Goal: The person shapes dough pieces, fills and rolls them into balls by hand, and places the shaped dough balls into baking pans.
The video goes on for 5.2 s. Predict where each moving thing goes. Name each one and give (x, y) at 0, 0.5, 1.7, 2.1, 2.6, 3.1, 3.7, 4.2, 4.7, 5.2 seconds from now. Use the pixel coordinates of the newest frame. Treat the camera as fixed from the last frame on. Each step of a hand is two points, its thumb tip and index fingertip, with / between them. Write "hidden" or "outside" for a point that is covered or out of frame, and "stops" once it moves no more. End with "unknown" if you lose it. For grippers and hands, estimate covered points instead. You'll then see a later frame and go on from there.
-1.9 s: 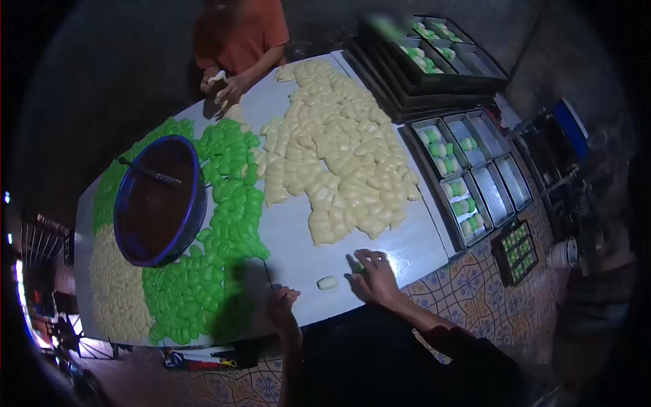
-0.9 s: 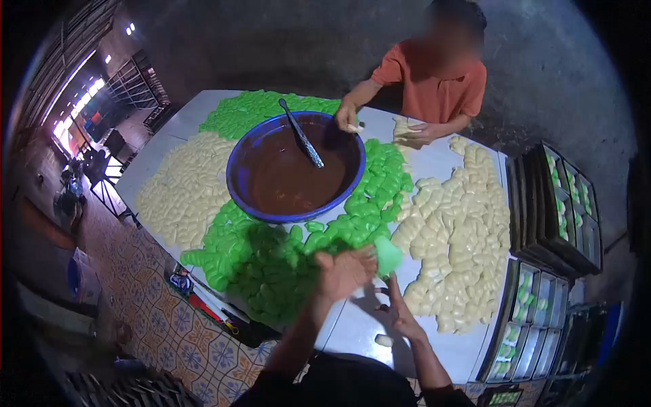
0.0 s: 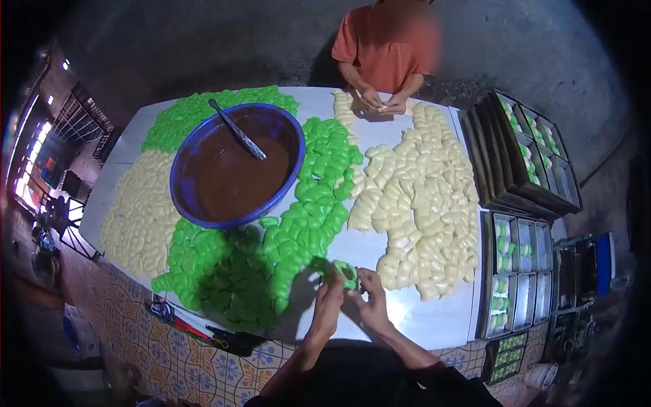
green dough piece: (346, 275) (364, 323) (370, 315) (370, 315) (370, 315) (370, 315) (370, 315) (370, 315) (370, 315) hidden
cream dough piece: hidden hidden (471, 276) (469, 286) (397, 323) (356, 307) (267, 181) (327, 242) (366, 295) (375, 329)
left hand: (340, 277)/(344, 270) (367, 316)/(364, 318) (364, 323)/(356, 303) (377, 324)/(379, 312) (395, 317)/(397, 302) (356, 308)/(355, 301) (258, 161)/(265, 177) (296, 220)/(321, 225) (363, 298)/(362, 288) (373, 327)/(370, 310)
right hand: (351, 290)/(354, 271) (367, 322)/(363, 313) (470, 277)/(475, 272) (474, 283)/(477, 282) (406, 340)/(416, 320) (369, 302)/(364, 288) (373, 290)/(365, 242) (355, 260)/(341, 252) (371, 295)/(372, 283) (374, 322)/(368, 304)

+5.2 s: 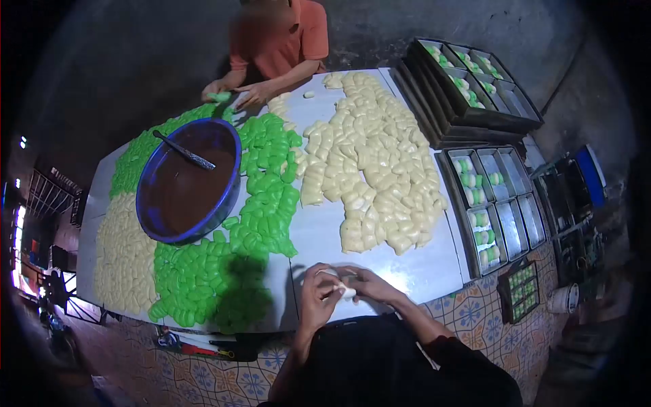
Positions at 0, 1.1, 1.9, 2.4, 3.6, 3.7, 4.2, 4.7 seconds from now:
cream dough roll: hidden (415, 252) (501, 191) (501, 191) hidden hidden hidden hidden
green dough piece: hidden (423, 248) (506, 190) (506, 190) hidden hidden hidden hidden
cream dough piece: (347, 291) (430, 245) (511, 189) (511, 189) hidden hidden hidden hidden
cream dough piece: hidden hidden (439, 217) (476, 211) (222, 212) (222, 204) (311, 251) (333, 290)
left hand: (343, 289)/(333, 273) (309, 272)/(302, 268) (316, 267)/(311, 263) (349, 267)/(348, 261) (210, 181)/(215, 194) (213, 182)/(214, 187) (300, 257)/(294, 246) (323, 291)/(310, 278)
right hand: (341, 283)/(333, 268) (417, 254)/(427, 224) (457, 214)/(455, 207) (485, 210)/(491, 208) (309, 247)/(305, 218) (310, 245)/(308, 218) (311, 261)/(309, 244) (329, 290)/(325, 281)

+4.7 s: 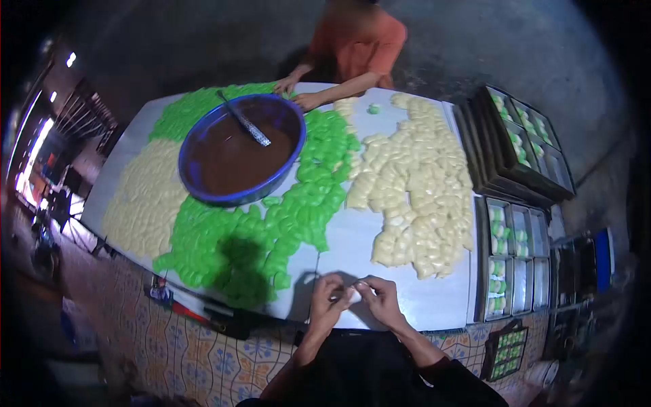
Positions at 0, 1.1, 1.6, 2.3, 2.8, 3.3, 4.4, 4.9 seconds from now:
cream dough piece: (353, 294) hidden hidden (331, 285) stops
green dough piece: hidden (312, 303) (346, 260) (339, 261) (335, 261) (336, 307) hidden hidden
cream dough piece: hidden hidden hidden hidden hidden hidden (472, 240) (503, 274)
left hand: (351, 291)/(341, 275) (289, 310)/(290, 298) (306, 265)/(337, 252) (271, 162)/(278, 165) (339, 273)/(332, 254) (334, 302)/(311, 278) (344, 275)/(340, 258) (393, 284)/(399, 268)
right hand: (357, 291)/(355, 282) (314, 317)/(307, 300) (335, 270)/(327, 244) (349, 234)/(350, 216) (345, 273)/(341, 260) (335, 291)/(336, 272) (476, 249)/(481, 242) (501, 274)/(505, 270)

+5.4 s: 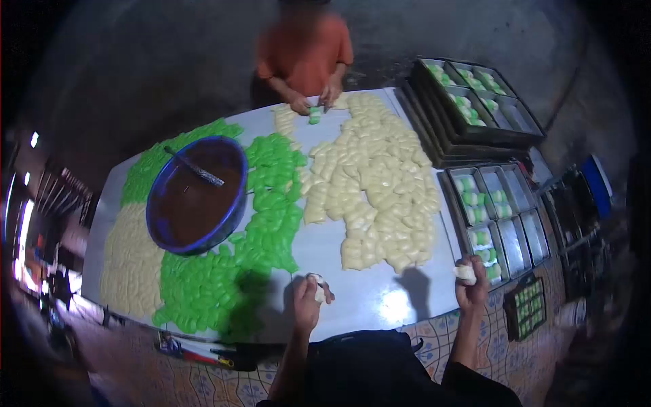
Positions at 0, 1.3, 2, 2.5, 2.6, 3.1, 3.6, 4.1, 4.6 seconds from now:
cream dough piece: (309, 302) (309, 302) (309, 302) hidden hidden hidden hidden (453, 250) hidden
green dough piece: hidden (302, 294) (302, 294) (302, 294) (302, 294) (304, 295) (305, 296) (460, 244) (496, 175)
cream dough piece: (318, 290) (267, 230) (284, 247) (307, 281) (306, 290) (298, 296) (301, 283) (464, 240) hidden
small cream dough piece: (465, 274) (431, 267) stops
left hand: (313, 279)/(327, 285) (217, 250)/(257, 229) (235, 237)/(277, 232) (303, 283)/(309, 281) (303, 287)/(308, 288) (277, 317)/(267, 310) (285, 315)/(282, 307) (294, 292)/(290, 288) (290, 297)/(287, 294)
right hand: (481, 261)/(472, 263) (308, 271)/(294, 238) (298, 245)/(290, 249) (307, 274)/(303, 269) (302, 287)/(297, 282) (298, 298)/(286, 288) (306, 308)/(293, 285) (450, 252)/(461, 223) (484, 175)/(510, 164)

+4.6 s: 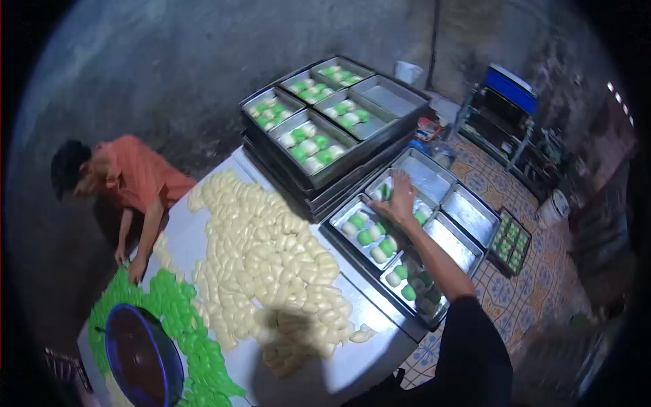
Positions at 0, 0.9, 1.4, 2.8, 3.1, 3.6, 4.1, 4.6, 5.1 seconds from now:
small cream dough piece: (361, 335) (292, 398) (235, 397) (283, 404) outside outside stops
left hand: outside/(257, 406) outside/(281, 404) outside outside outside outside outside outside outside
right hand: (372, 202)/(398, 168) outside outside/(229, 402) outside outside outside outside outside outside

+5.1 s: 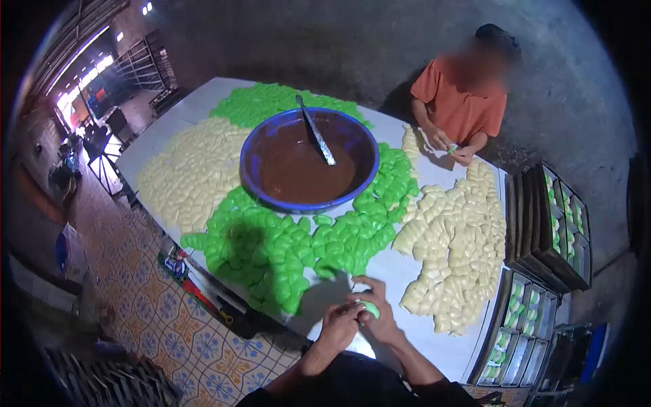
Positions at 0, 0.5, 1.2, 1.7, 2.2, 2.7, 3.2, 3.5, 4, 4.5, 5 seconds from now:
green dough piece: (369, 309) (371, 295) (373, 278) (387, 304) (384, 318) (357, 330) (358, 314) (368, 314) (373, 316) (378, 318) hidden
small green dough scrap: hidden (394, 322) (394, 322) (394, 322) (394, 322) (394, 322) (395, 326) (396, 328) (406, 329) hidden hidden
cream dough piece: hidden hidden hidden hidden hidden hidden hidden hidden (463, 329) (425, 324) (381, 308)
left hand: (358, 309)/(362, 302) (344, 167)/(333, 177) (359, 276)/(360, 275) (373, 308)/(372, 297) (373, 319)/(372, 313) (345, 328)/(346, 310) (353, 317)/(354, 297) (366, 315)/(369, 302) (386, 323)/(392, 320) (416, 327)/(420, 312) (379, 309)/(379, 304)
right hand: (358, 315)/(349, 297) (399, 287)/(395, 254) (367, 298)/(377, 281) (390, 313)/(389, 306) (379, 318)/(379, 307) (354, 330)/(345, 315) (378, 315)/(372, 296) (385, 337)/(386, 323) (457, 335)/(466, 331) (425, 346)/(440, 317) (389, 307)/(386, 296)

